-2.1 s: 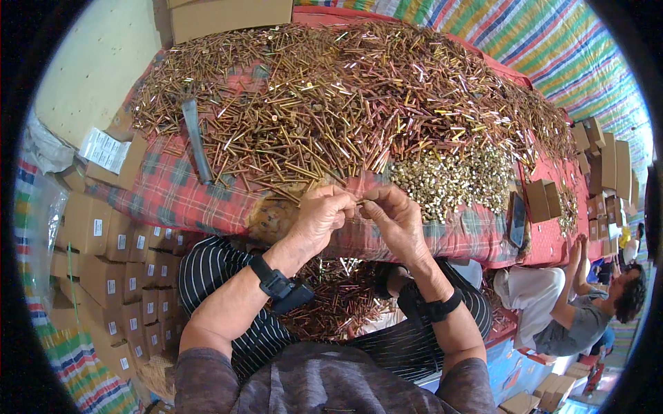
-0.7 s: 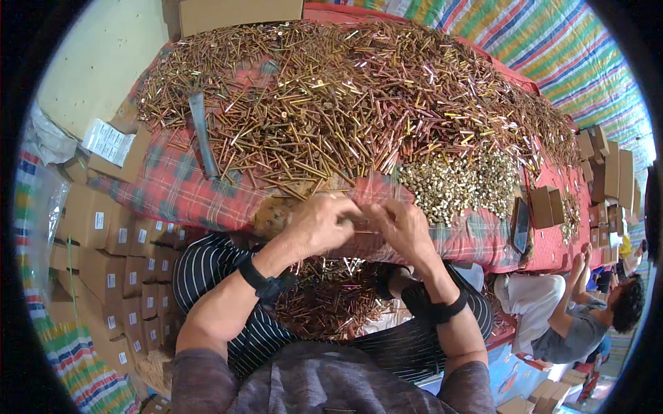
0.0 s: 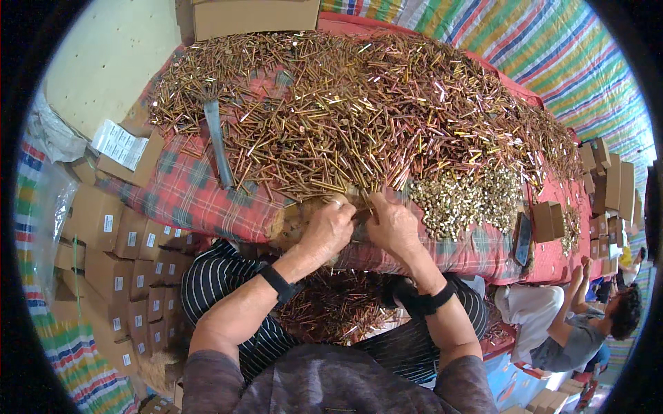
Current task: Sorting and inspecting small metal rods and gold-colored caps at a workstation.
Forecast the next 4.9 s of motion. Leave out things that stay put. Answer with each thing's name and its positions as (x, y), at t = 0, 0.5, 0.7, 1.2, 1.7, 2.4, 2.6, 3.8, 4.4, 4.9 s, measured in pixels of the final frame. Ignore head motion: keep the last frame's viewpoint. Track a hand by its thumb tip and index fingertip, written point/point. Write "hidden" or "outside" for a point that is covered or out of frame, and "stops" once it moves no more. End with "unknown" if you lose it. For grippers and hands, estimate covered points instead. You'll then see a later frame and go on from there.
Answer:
brass-colored screw rod: hidden (369, 205) (374, 205) (378, 204) (378, 224) (393, 218) (394, 218) (389, 225) hidden hidden
copper-colored metal sleeve: hidden hidden (408, 191) (397, 206) (391, 225) (380, 216) (380, 216) hidden hidden hidden
brass-colored screw rod: hidden hidden hidden hidden hidden hidden hidden hidden (376, 213) (372, 190)
left hand: (352, 222)/(352, 212) (360, 210)/(358, 207) (363, 208)/(363, 201) (373, 208)/(378, 201) (386, 229)/(386, 223) (390, 219)/(390, 216) (393, 219)/(392, 216) (392, 224)/(391, 225) (373, 214)/(373, 206) (368, 196)/(371, 191)
right hand: (373, 213)/(378, 205) (402, 190)/(411, 184) (410, 200)/(413, 193) (408, 219)/(409, 203) (403, 231)/(399, 217) (430, 239)/(430, 230) (430, 233)/(430, 227) (400, 224)/(402, 225) (403, 194)/(413, 193) (419, 203)/(416, 198)

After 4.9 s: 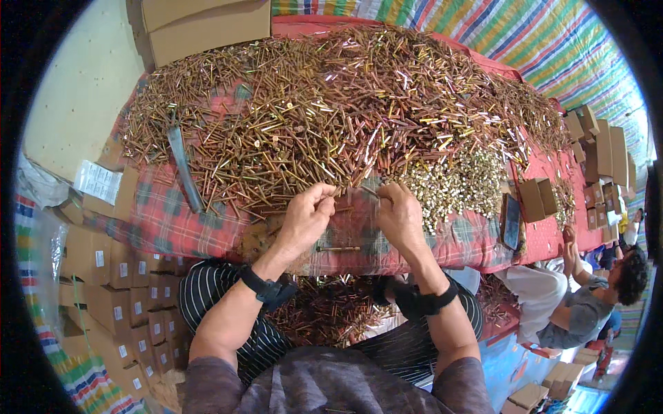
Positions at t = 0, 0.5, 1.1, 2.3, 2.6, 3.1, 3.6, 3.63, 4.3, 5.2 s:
brass-colored screw rod: (336, 195) (343, 207) (323, 194) (347, 212) (350, 212) (350, 215) hidden hidden hidden hidden
copper-colored metal sleeve: (371, 191) (359, 208) (349, 208) (331, 213) hidden hidden hidden hidden hidden hidden
brass-colored screw rod: hidden hidden hidden hidden hidden hidden hidden hidden (337, 228) (338, 214)
copper-colored metal sleeve: hidden hidden hidden hidden hidden hidden hidden hidden (363, 180) (354, 209)
left hand: (332, 201)/(334, 195) (344, 212)/(346, 209) (329, 195)/(328, 194) (343, 213)/(346, 211) (344, 212)/(346, 210) (346, 216)/(347, 217) (351, 228)/(351, 227) (352, 233)/(353, 230) (332, 214)/(336, 202) (340, 217)/(348, 208)
right hand: (388, 200)/(385, 195) (381, 213)/(375, 206) (374, 221)/(368, 211) (375, 206)/(377, 206) (367, 206)/(363, 208) (363, 216)/(365, 215) (358, 216)/(367, 224) (360, 216)/(369, 225) (358, 187)/(369, 169) (368, 203)/(366, 195)

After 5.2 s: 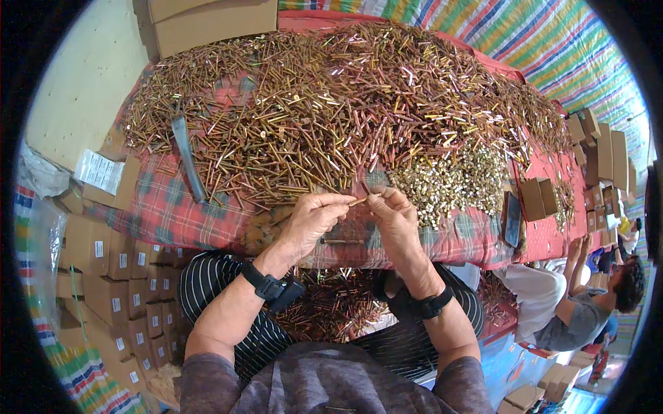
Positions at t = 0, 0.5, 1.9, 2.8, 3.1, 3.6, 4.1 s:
brass-colored screw rod: (343, 206) (351, 206) (346, 212) (341, 220) (349, 218) hidden hidden
copper-colored metal sleeve: (358, 202) (339, 206) hidden hidden hidden hidden hidden
left hand: (345, 210)/(353, 201) (345, 209)/(350, 208) (343, 209)/(341, 211) (342, 212)/(337, 213) (345, 214)/(340, 214) (346, 244)/(345, 241) (300, 210)/(293, 208)
right hand: (373, 196)/(371, 188) (384, 201)/(385, 196) (356, 213)/(354, 207) (354, 214)/(360, 214) (354, 215)/(358, 223) (359, 212)/(366, 224) (375, 199)/(379, 197)

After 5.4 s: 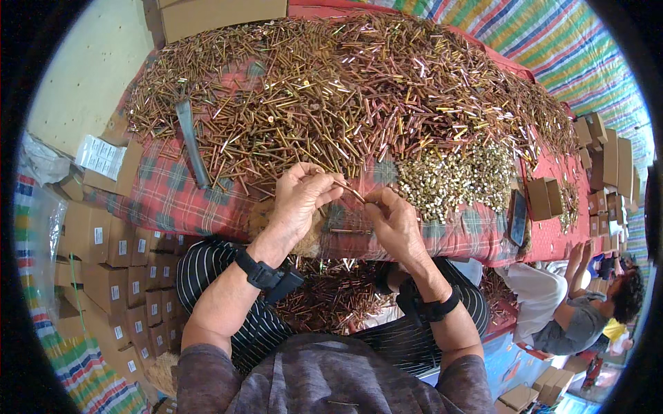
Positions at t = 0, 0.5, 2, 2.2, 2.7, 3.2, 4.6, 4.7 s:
brass-colored screw rod: (336, 181) (358, 204) (357, 200) (359, 204) hidden hidden hidden hidden
copper-colored metal sleeve: (354, 194) (339, 206) hidden hidden hidden hidden hidden hidden
left hand: (329, 174)/(324, 174) (350, 198)/(350, 203) (356, 198)/(355, 198) (356, 203)/(356, 202) (361, 210)/(361, 208) (328, 177)/(332, 172) (362, 203)/(364, 195) (357, 198)/(353, 195)
right hand: (369, 210)/(370, 204) (393, 187)/(396, 182) (366, 199)/(367, 198) (366, 203)/(372, 206) (362, 203)/(370, 207) (371, 188)/(377, 185) (364, 196)/(362, 186) (373, 194)/(368, 191)

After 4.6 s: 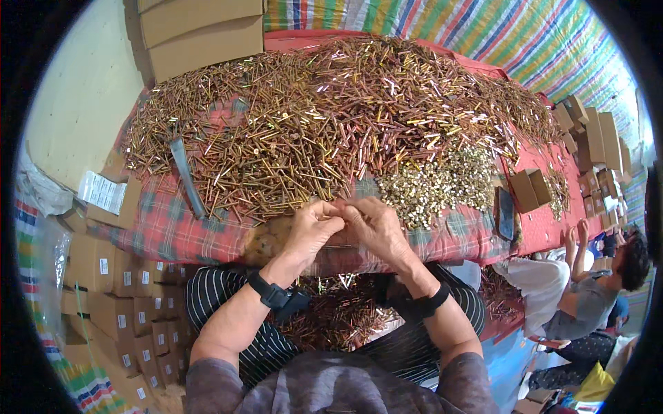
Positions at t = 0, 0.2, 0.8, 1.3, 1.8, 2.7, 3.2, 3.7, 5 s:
copper-colored metal sleeve: hidden hidden hidden (373, 163) (374, 203) (368, 213) (368, 216) hidden hidden
left hand: (347, 219)/(348, 213) (342, 215)/(338, 213) (337, 215)/(335, 213) (334, 209)/(338, 206) (341, 214)/(348, 209) (345, 220)/(351, 215) (347, 221)/(354, 216) (358, 223)/(366, 223) (344, 222)/(344, 224)
right hand: (347, 213)/(345, 204) (357, 211)/(352, 208) (409, 168)/(411, 136) (389, 184)/(382, 165) (392, 193)/(389, 188) (386, 208)/(386, 202) (391, 210)/(391, 205) (365, 226)/(365, 227) (363, 224)/(361, 220)

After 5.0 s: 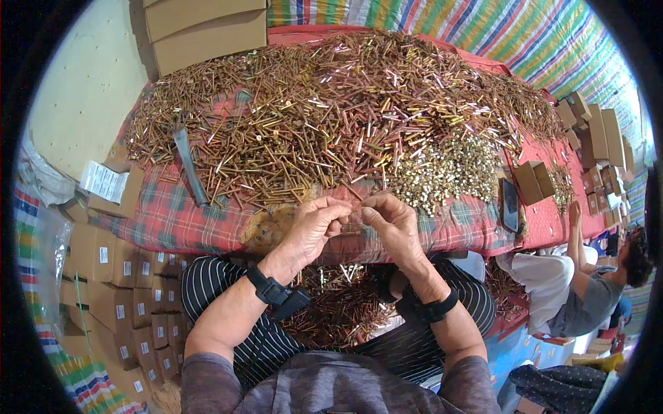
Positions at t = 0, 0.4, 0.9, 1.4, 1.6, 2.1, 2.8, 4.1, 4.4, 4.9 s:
brass-colored screw rod: hidden hidden hidden hidden hidden (311, 217) (337, 204) (325, 193) (342, 214) (344, 209)
copper-colored metal sleeve: hidden hidden hidden hidden hidden hidden (357, 204) (348, 209) (352, 217) (330, 211)
left hand: (346, 208)/(347, 210) (344, 211)/(344, 212) (348, 217)/(347, 216) (342, 241)/(344, 235) (309, 199)/(311, 192) (306, 207)/(308, 199) (340, 207)/(344, 207) (335, 196)/(331, 192) (344, 215)/(345, 214) (336, 211)/(341, 208)
right hand: (365, 210)/(363, 207) (358, 215)/(358, 211) (356, 213)/(357, 217) (371, 206)/(379, 213) (387, 197)/(385, 191) (371, 207)/(372, 199) (372, 214)/(365, 203) (365, 228)/(359, 218) (363, 228)/(359, 219) (380, 204)/(380, 198)

